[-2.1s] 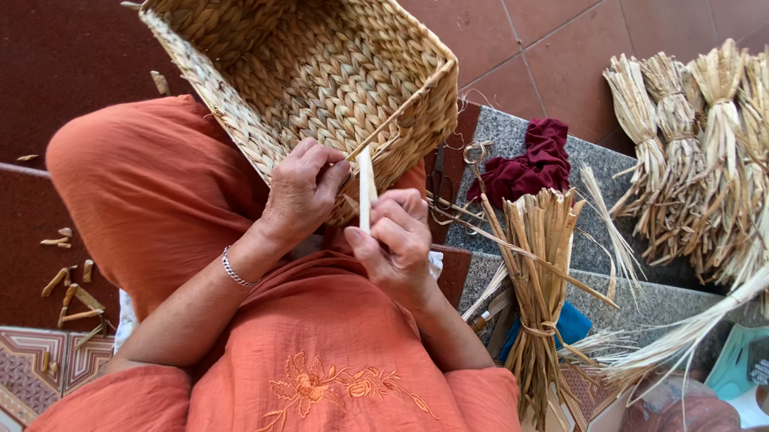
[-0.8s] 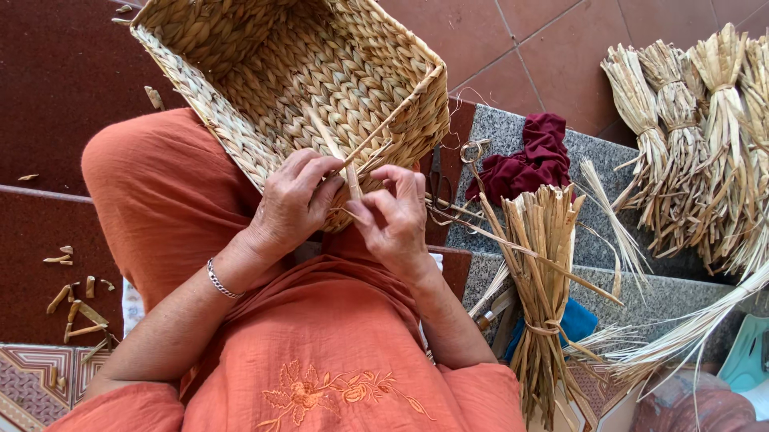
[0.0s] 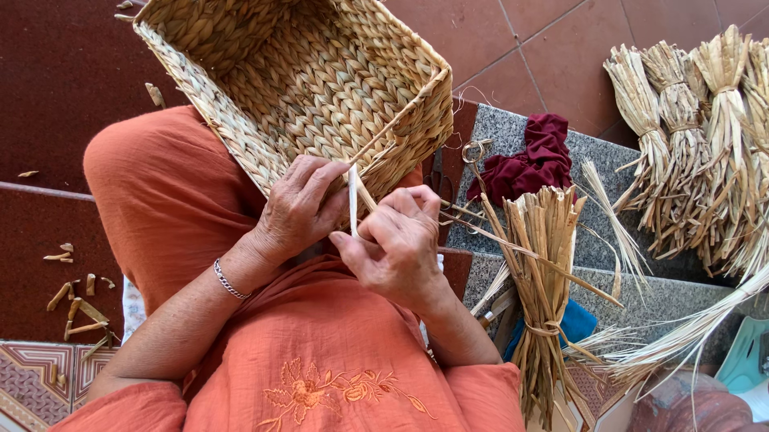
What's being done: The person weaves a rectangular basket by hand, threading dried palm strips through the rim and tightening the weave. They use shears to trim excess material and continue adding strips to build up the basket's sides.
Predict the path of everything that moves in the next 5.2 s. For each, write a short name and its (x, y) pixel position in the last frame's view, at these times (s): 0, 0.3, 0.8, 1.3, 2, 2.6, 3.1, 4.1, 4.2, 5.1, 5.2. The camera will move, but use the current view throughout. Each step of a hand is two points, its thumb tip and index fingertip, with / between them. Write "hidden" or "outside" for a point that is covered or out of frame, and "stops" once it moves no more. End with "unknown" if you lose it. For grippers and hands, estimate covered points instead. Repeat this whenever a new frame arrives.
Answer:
woven rectangular basket: (306, 86) (306, 92) (306, 92) (309, 91) (306, 89) (309, 91) (317, 100) stops
wide dried palm strip: (354, 198) (295, 269) (249, 197) (321, 121) (357, 206) (239, 102) (244, 105) (277, 127) (291, 131) (331, 183) (342, 202)
left hand: (348, 189)/(346, 160) (338, 163)/(337, 158) (344, 160)/(319, 107) (329, 169)/(315, 147) (345, 201)/(332, 172) (307, 154)/(319, 168) (225, 65)/(195, 27) (319, 176)/(321, 163) (323, 180)/(324, 165) (311, 165)/(316, 153) (316, 175)/(322, 160)
right hand: (335, 237)/(368, 249) (316, 311)/(323, 297) (344, 174)/(334, 159) (357, 200)/(368, 193) (337, 251)/(361, 249) (370, 171)/(370, 162) (340, 187)/(357, 175) (334, 186)/(357, 178) (334, 187)/(356, 179) (367, 227)/(369, 227) (394, 258)/(396, 254)

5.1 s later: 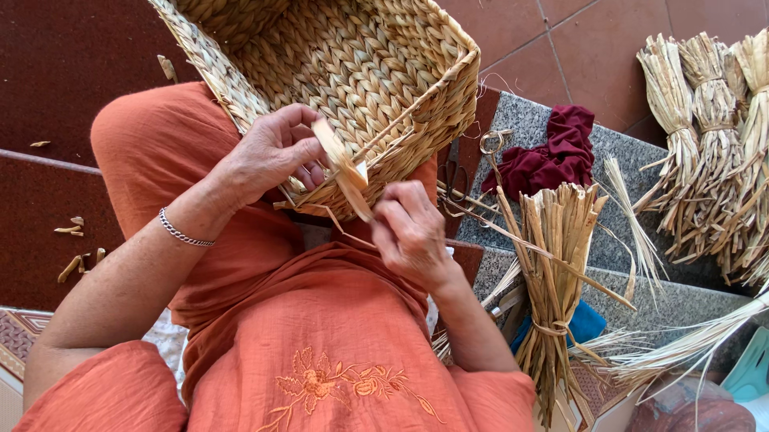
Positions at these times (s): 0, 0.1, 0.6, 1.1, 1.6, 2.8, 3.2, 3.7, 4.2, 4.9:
woven rectangular basket: (330, 79) (332, 79) (323, 73) (315, 89) (306, 99) (336, 89) stops
wide dried palm strip: (342, 168) (353, 187) (362, 230) (351, 232) (295, 212) (439, 233) stops
long narrow dried palm strip: (559, 262) (559, 262) (559, 262) (559, 262) (577, 262) (568, 281) (553, 250) (482, 189) (494, 164) (457, 222)
black metal shears: (453, 176) (453, 176) (453, 176) (453, 176) (453, 176) (453, 176) (453, 176) (448, 183) (457, 178) (455, 264)
left hand: (323, 149)/(329, 137) (328, 159)/(335, 144) (342, 167)/(331, 161) (282, 142)/(268, 147) (222, 122)/(220, 124) (390, 206)/(400, 195) (465, 239)/(456, 245) (468, 174)/(464, 177) (485, 145)/(483, 149) (430, 216)/(432, 211)
right hand: (377, 215)/(380, 215) (403, 249)/(405, 244) (393, 294)/(398, 288) (410, 261)/(407, 258) (555, 242)/(541, 228) (577, 271)/(574, 249) (549, 219)/(545, 196) (445, 150)/(463, 147) (451, 161)/(469, 146) (460, 284)/(432, 239)

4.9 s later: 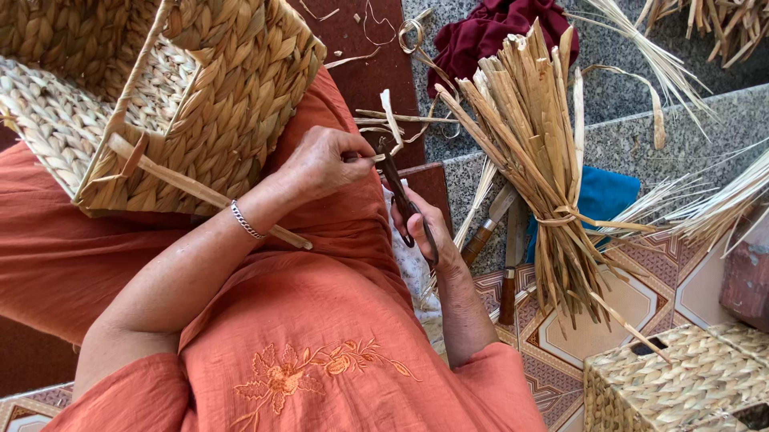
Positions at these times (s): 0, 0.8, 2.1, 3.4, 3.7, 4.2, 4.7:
woven rectangular basket: (156, 90) (156, 90) (156, 90) (139, 71) (140, 66) (143, 70) (141, 75)
long narrow dried palm strip: (367, 158) (249, 85) (411, 72) (226, 71) (218, 75) (235, 76) (238, 82)
black metal shears: (402, 202) (430, 228) (402, 250) stops
left hand: (367, 160)/(371, 153) (193, 88)/(184, 83) (248, 233)/(248, 216) (219, 75)/(232, 77) (200, 48)/(234, 58) (233, 80)/(241, 53) (244, 78)/(248, 70)
right hand: (417, 221)/(388, 182) (426, 240)/(441, 212) (417, 46)/(416, 38) (262, 93)/(236, 67) (268, 91)/(244, 65) (260, 78)/(252, 69) (265, 84)/(260, 71)

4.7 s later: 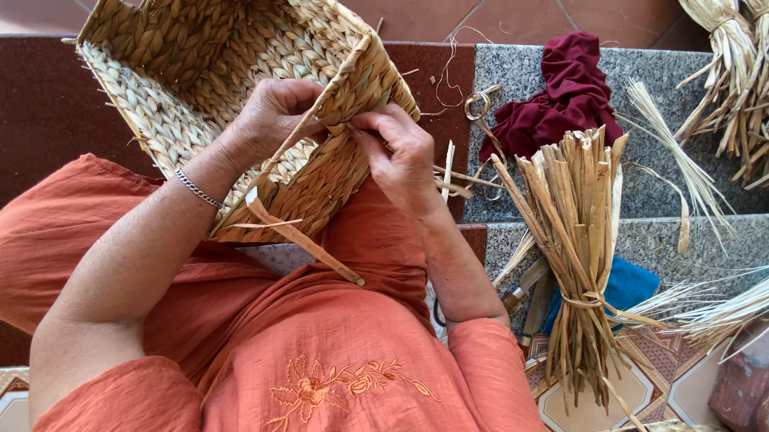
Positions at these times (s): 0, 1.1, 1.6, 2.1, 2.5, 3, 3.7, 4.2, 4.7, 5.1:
woven rectangular basket: (250, 102) (265, 103) (258, 106) (260, 104) (256, 103) (255, 106) (250, 103) stops
long narrow dried palm strip: (336, 127) (413, 181) (356, 129) (371, 126) (357, 120) (358, 124) (361, 118) (360, 159) (373, 189) (366, 182)
left hand: (331, 118)/(336, 110) (329, 142)/(337, 132) (344, 139)/(330, 91) (340, 114)/(349, 109) (331, 109)/(337, 100) (336, 122)/(338, 112) (336, 127)/(345, 104) (332, 142)/(342, 134) (337, 159)/(331, 153) (341, 154)/(330, 150)
right hand: (356, 132)/(356, 121) (427, 206)/(419, 184) (365, 129)/(384, 158) (401, 114)/(402, 103) (371, 162)/(354, 137) (372, 162)/(353, 141) (353, 144)/(362, 140) (389, 190)/(389, 191) (400, 236)/(405, 236) (376, 184)/(376, 154)

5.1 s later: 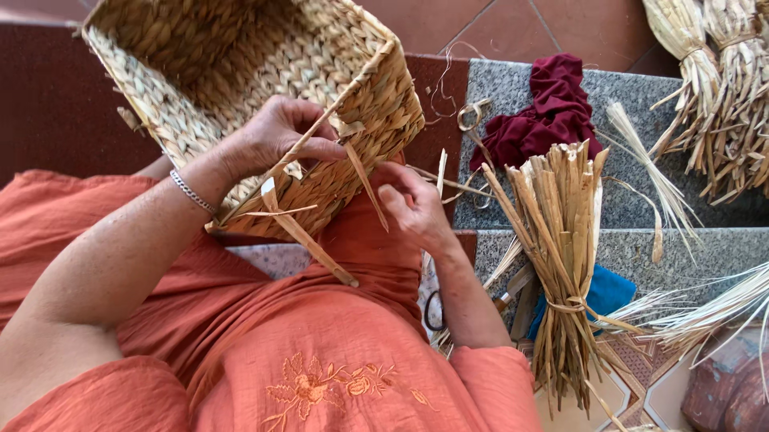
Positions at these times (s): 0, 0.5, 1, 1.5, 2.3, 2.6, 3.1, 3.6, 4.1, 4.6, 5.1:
woven rectangular basket: (255, 94) (276, 90) (274, 94) (274, 94) (274, 100) (273, 104) stops
long narrow dried palm strip: (365, 182) (367, 158) (371, 204) (364, 200) (324, 100) (322, 94) (296, 77) (326, 107) (335, 121) (337, 123) (340, 133)
left hand: (342, 153)/(331, 150) (354, 152)/(345, 152) (351, 153)/(346, 146) (360, 163)/(355, 143) (303, 88)/(320, 100) (311, 84)/(315, 96) (293, 48)/(282, 21) (316, 94)/(330, 110) (345, 141)/(351, 128) (353, 140)/(358, 129) (361, 151)/(357, 146)
right hand: (376, 184)/(375, 156) (362, 160)/(365, 176) (364, 189)/(363, 203) (355, 194)/(356, 181) (380, 160)/(363, 146) (376, 166)/(363, 150) (382, 168)/(368, 152) (385, 170)/(371, 154) stops

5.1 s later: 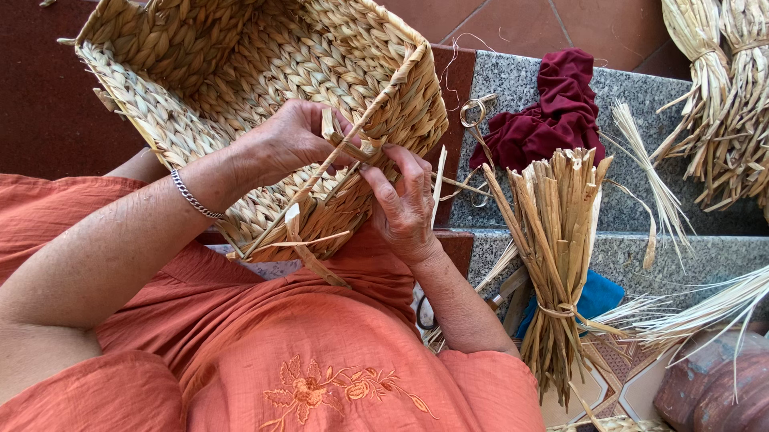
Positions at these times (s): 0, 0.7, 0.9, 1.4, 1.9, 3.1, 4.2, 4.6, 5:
long narrow dried palm strip: (336, 134) (342, 138) (359, 153) (371, 222) (366, 216) (329, 200) (295, 95) (298, 94) (321, 120)
left hand: (359, 154)/(355, 147) (354, 152)/(365, 148) (341, 132)/(354, 129) (341, 154)/(351, 154) (347, 174)/(350, 157) (347, 161)/(353, 148) (291, 72)/(269, 44) (287, 121)/(291, 73) (309, 108)/(318, 128)
right hand: (377, 178)/(366, 166) (360, 175)/(384, 161) (381, 182)/(388, 191) (395, 283)/(407, 279) (359, 209)/(363, 215) (339, 160)/(351, 146) (369, 192)/(355, 176) stops

